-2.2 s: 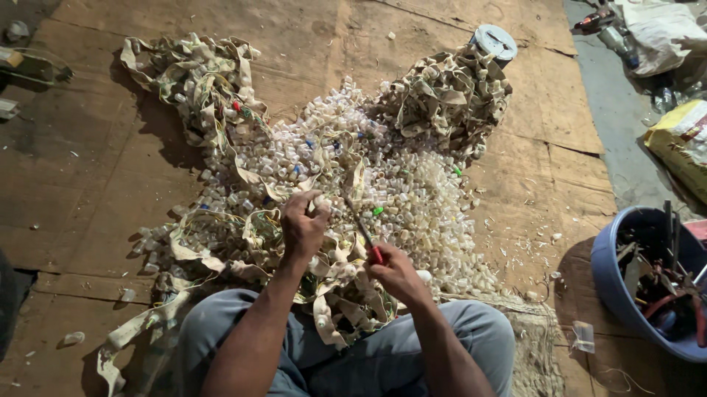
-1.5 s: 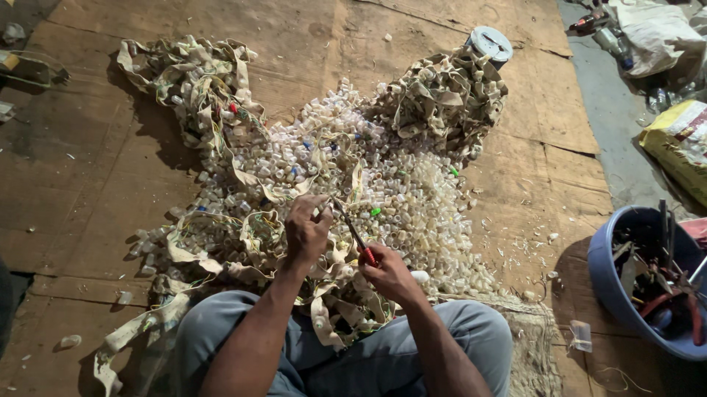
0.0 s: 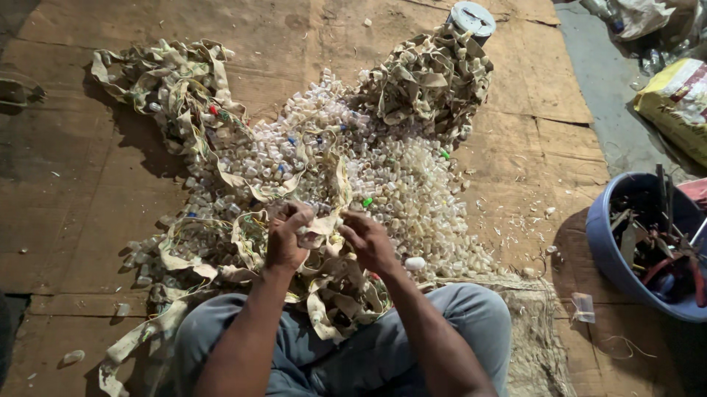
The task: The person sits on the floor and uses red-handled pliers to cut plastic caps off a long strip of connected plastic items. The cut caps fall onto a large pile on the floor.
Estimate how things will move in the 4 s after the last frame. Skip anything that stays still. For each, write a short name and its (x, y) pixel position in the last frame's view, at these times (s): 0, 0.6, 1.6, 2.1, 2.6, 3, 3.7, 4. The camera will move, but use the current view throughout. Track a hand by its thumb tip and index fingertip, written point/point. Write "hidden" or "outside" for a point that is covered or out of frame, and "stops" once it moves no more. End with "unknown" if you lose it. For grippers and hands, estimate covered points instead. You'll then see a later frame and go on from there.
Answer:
red-handled pliers: hidden hidden (375, 220) (357, 231) (354, 229) (359, 221) (341, 231) (339, 231)
long beige strip with plastic caps: (321, 227) (337, 230) (328, 230) (320, 233) (320, 232) (318, 231) (312, 231) (312, 231)
left hand: (307, 214)/(301, 216) (338, 237)/(338, 226) (326, 218)/(321, 206) (310, 210)/(311, 199) (308, 208)/(307, 199) (306, 205)/(305, 196) (305, 207)/(304, 197) (303, 213)/(304, 203)
right hand: (346, 228)/(347, 217) (347, 238)/(343, 232) (376, 236)/(382, 242) (369, 259)/(362, 249) (368, 257)/(367, 250) (367, 257)/(364, 247) (364, 235)/(360, 259) (366, 267)/(360, 255)

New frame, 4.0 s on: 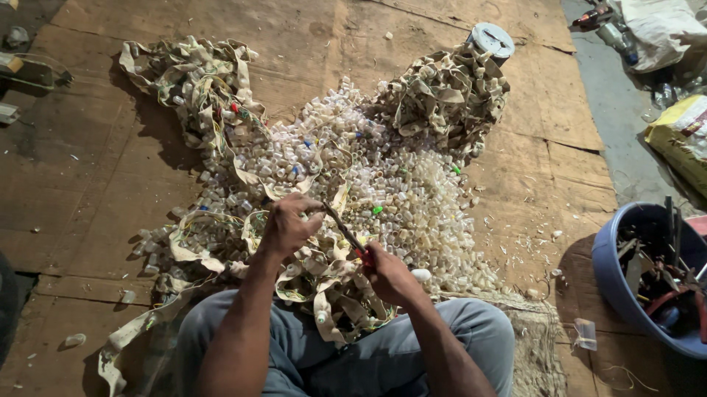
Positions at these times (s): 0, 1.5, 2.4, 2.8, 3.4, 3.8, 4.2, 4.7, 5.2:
red-handled pliers: (350, 236) (372, 224) (371, 260) (371, 260) (367, 247) (380, 208) (369, 220) (360, 221) (363, 230)
long beige strip with plastic caps: (324, 234) (310, 205) (339, 239) (345, 235) (332, 234) (334, 236) (322, 216) (307, 206) (309, 204)
left hand: (316, 215)/(318, 205) (300, 191)/(299, 182) (320, 221)/(334, 222) (344, 237)/(345, 223) (332, 228)/(329, 208) (326, 213)/(314, 203) (332, 216)/(319, 203) (304, 209)/(300, 197) (317, 209)/(314, 198)
right hand: (374, 273)/(368, 262) (366, 242)/(366, 251) (361, 235)/(356, 228) (366, 227)/(361, 226) (364, 249)/(379, 262) (374, 228)/(371, 227) (373, 229)/(365, 230) (350, 244)/(348, 243) (372, 263)/(375, 256)

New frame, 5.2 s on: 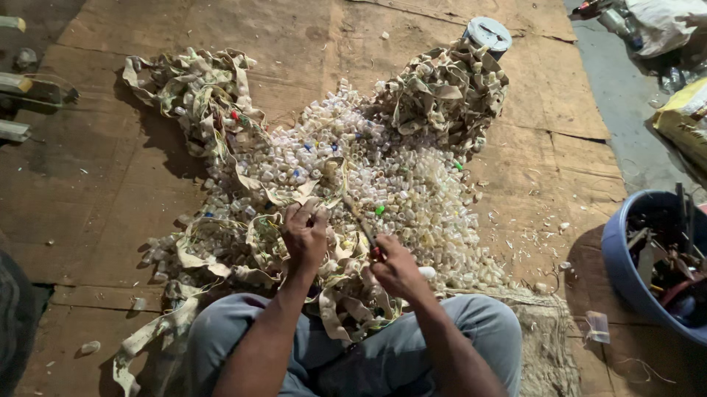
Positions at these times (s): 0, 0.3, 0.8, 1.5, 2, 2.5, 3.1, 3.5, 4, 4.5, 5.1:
red-handled pliers: (366, 229) (353, 235) (354, 234) (345, 238) (348, 241) (364, 234) (368, 252) (373, 263) (373, 263) (369, 253) (387, 215)
long beige strip with plastic caps: (312, 206) (313, 206) (316, 206) (307, 198) (310, 195) (304, 209) (320, 223) (346, 229) (349, 228) (338, 230) (332, 222)
left hand: (320, 210)/(316, 200) (322, 210)/(319, 205) (327, 212)/(321, 205) (310, 213)/(313, 197) (308, 214)/(314, 209) (298, 205)/(297, 208) (313, 225)/(320, 214) (345, 239)/(343, 211) (348, 243)/(349, 219) (334, 225)/(334, 222) (323, 216)/(325, 214)
right hand: (377, 262)/(379, 255) (366, 269)/(369, 263) (368, 268)/(370, 262) (348, 264)/(350, 260) (355, 265)/(359, 270) (357, 252)/(359, 259) (372, 244)/(384, 244) (356, 233)/(350, 228) (370, 224)/(365, 222) (369, 252)/(391, 251) (386, 232)/(387, 240)

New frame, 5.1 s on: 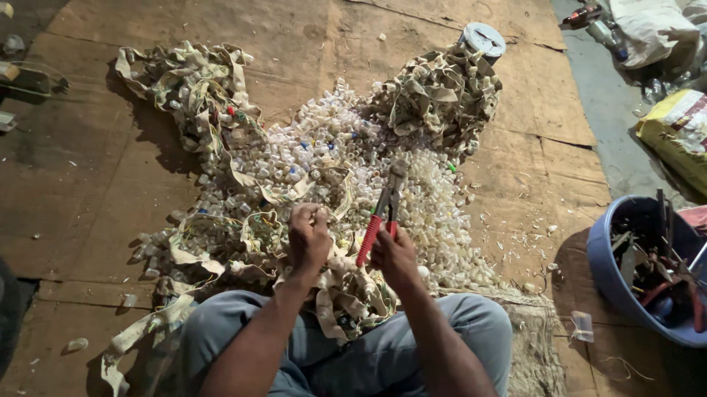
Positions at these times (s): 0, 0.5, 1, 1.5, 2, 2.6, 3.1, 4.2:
red-handled pliers: (384, 211) (361, 217) (388, 210) (355, 232) (353, 233) (364, 227) (376, 230) hidden
long beige strip with plastic caps: (327, 218) (310, 213) (320, 211) (323, 212) (325, 209) (308, 203) (306, 201) (344, 233)
left hand: (318, 213)/(321, 211) (297, 213)/(302, 210) (314, 206)/(316, 199) (318, 209)/(320, 202) (318, 209)/(321, 202) (297, 198)/(305, 191) (290, 196)/(298, 197) (344, 240)/(332, 236)
right hand: (381, 229)/(382, 237) (352, 235)/(355, 246) (381, 240)/(377, 225) (376, 257)/(365, 249) (365, 256)/(368, 247) (356, 246)/(359, 255) (367, 251)/(371, 249) (365, 230)/(355, 223)

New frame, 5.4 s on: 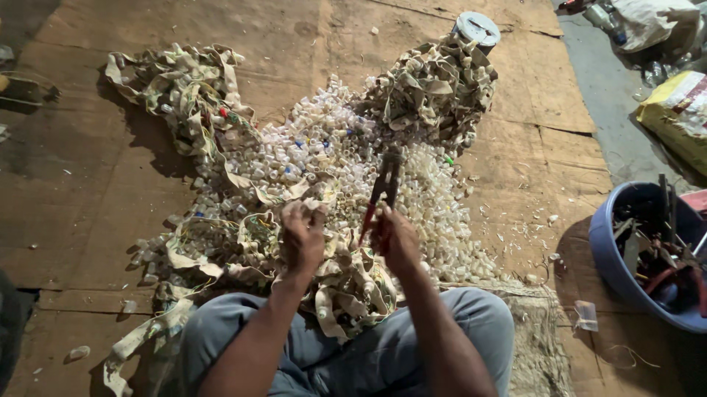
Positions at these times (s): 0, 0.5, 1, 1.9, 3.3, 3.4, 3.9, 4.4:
red-handled pliers: (382, 196) (351, 222) (376, 231) (354, 230) (379, 266) stops
long beige strip with plastic caps: (315, 210) (291, 201) (307, 205) (319, 210) (320, 216) (326, 218) (338, 237) (339, 235)
left hand: (324, 206)/(305, 203) (294, 203)/(282, 202) (317, 206)/(307, 211) (327, 212)/(316, 220) (316, 212)/(316, 208) (322, 217)/(322, 213) (337, 228)/(332, 201) (337, 226)/(336, 219)
right hand: (387, 211)/(380, 220) (355, 232)/(346, 242) (377, 254)/(377, 245) (369, 255)/(370, 233) (354, 229)/(361, 218) (343, 223)/(340, 218) (353, 237)/(352, 243) (365, 211)/(361, 218)

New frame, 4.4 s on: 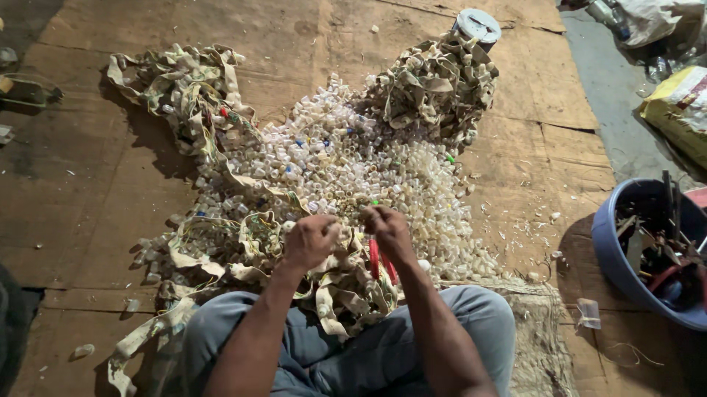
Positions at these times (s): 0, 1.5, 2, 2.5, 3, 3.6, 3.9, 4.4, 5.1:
red-handled pliers: (378, 255) (359, 218) (362, 232) (348, 228) (343, 228) (341, 230) (344, 225) (368, 213) hidden
long beige strip with plastic caps: (339, 234) (308, 204) (315, 207) (314, 213) (313, 219) (310, 217) (312, 214) (297, 201) (341, 224)
left hand: (338, 224)/(337, 218) (298, 197)/(296, 202) (312, 201)/(308, 194) (315, 208)/(316, 200) (311, 211)/(311, 201) (306, 207)/(307, 200) (308, 204)/(308, 196) (284, 196)/(286, 193) (328, 220)/(331, 218)
right hand: (365, 210)/(361, 216) (339, 269)/(347, 250) (373, 252)/(367, 250) (371, 257)/(363, 247) (369, 255)/(360, 241) (349, 254)/(360, 246) (352, 244)/(356, 253) (366, 237)/(365, 233) (347, 224)/(346, 227)

